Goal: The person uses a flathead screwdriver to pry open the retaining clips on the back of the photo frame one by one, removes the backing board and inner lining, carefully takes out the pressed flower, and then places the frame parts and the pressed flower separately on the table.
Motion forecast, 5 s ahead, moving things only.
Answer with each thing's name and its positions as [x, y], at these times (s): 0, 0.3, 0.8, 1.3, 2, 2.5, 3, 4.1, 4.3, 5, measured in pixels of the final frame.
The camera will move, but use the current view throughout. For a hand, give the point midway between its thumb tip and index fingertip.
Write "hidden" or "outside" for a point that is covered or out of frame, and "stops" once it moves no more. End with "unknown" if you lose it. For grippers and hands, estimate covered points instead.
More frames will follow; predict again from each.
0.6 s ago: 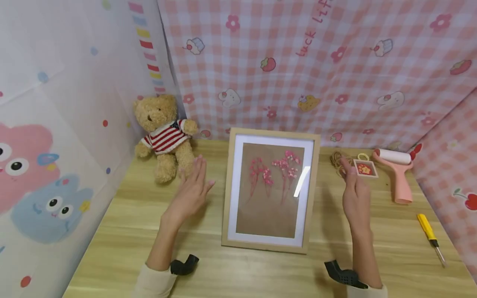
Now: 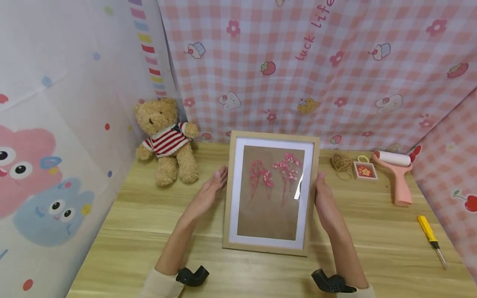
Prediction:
wooden photo frame: [270, 192] [270, 192] [269, 190] [270, 183] [275, 199] [271, 219] [269, 223] [265, 218] stops
left hand: [222, 167] [225, 170] [225, 172] [220, 164] [218, 173] [219, 184] [222, 191] [230, 191] stops
right hand: [315, 169] [314, 169] [317, 169] [331, 172] [331, 169] [319, 178] [308, 182] [296, 182] [295, 182] [289, 184]

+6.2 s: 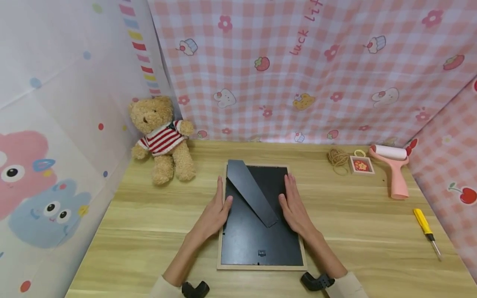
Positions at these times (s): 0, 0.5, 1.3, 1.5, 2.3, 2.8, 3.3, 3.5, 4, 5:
yellow-handled flathead screwdriver: [427, 231] [427, 231] [427, 231] [416, 222] [376, 190] [291, 183] [261, 178] [257, 179] [253, 175] [245, 174]

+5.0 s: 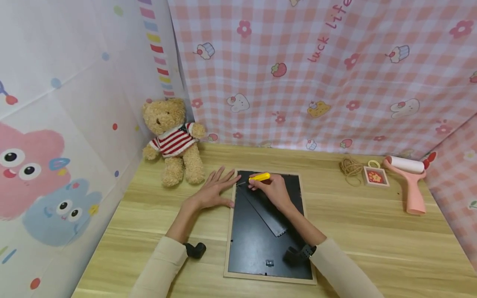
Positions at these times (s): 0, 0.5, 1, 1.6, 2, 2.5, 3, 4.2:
yellow-handled flathead screwdriver: [255, 180] [253, 175] [245, 172] [238, 171] [257, 171] [276, 225] [262, 236] [254, 234]
left hand: [237, 188] [237, 187] [237, 188] [235, 188] [236, 189] [233, 210] [230, 222] [230, 222]
right hand: [248, 178] [246, 174] [238, 175] [234, 175] [250, 172] [270, 220] [257, 231] [245, 231]

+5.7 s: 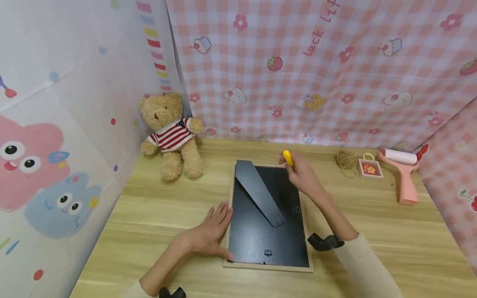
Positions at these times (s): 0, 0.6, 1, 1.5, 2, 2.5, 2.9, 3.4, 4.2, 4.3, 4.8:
wooden photo frame: [267, 215] [267, 216] [267, 212] [271, 202] [276, 195] stops
yellow-handled flathead screwdriver: [289, 161] [299, 168] [324, 180] [335, 198] [342, 219] [343, 228] [315, 203] [270, 193] [253, 186] stops
left hand: [232, 228] [232, 234] [218, 213] [215, 201] [230, 189] [233, 184] [232, 188] stops
right hand: [279, 161] [289, 168] [310, 178] [322, 194] [325, 215] [324, 218] [304, 192] [265, 190] [247, 184] stops

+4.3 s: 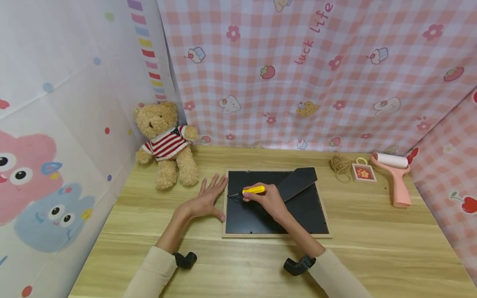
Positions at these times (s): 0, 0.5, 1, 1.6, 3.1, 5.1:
yellow-handled flathead screwdriver: [248, 192] [248, 193] [243, 190] [238, 186] [239, 185] [259, 160]
left hand: [227, 196] [226, 196] [227, 196] [226, 196] [226, 195] [229, 205]
right hand: [242, 190] [241, 191] [236, 190] [232, 188] [231, 187] [253, 165]

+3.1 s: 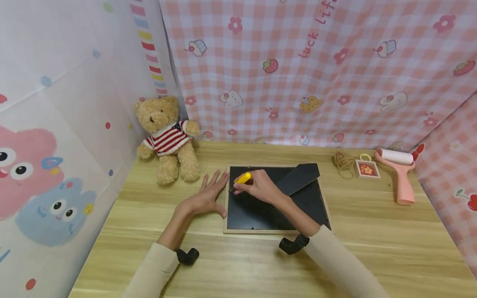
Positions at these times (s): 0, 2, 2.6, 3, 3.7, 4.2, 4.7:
yellow-handled flathead screwdriver: [241, 181] [261, 156] [314, 163] [317, 183] [322, 216] [320, 185] [277, 173]
left hand: [228, 191] [230, 201] [229, 206] [222, 196] [238, 187] stops
right hand: [233, 183] [255, 161] [295, 165] unknown

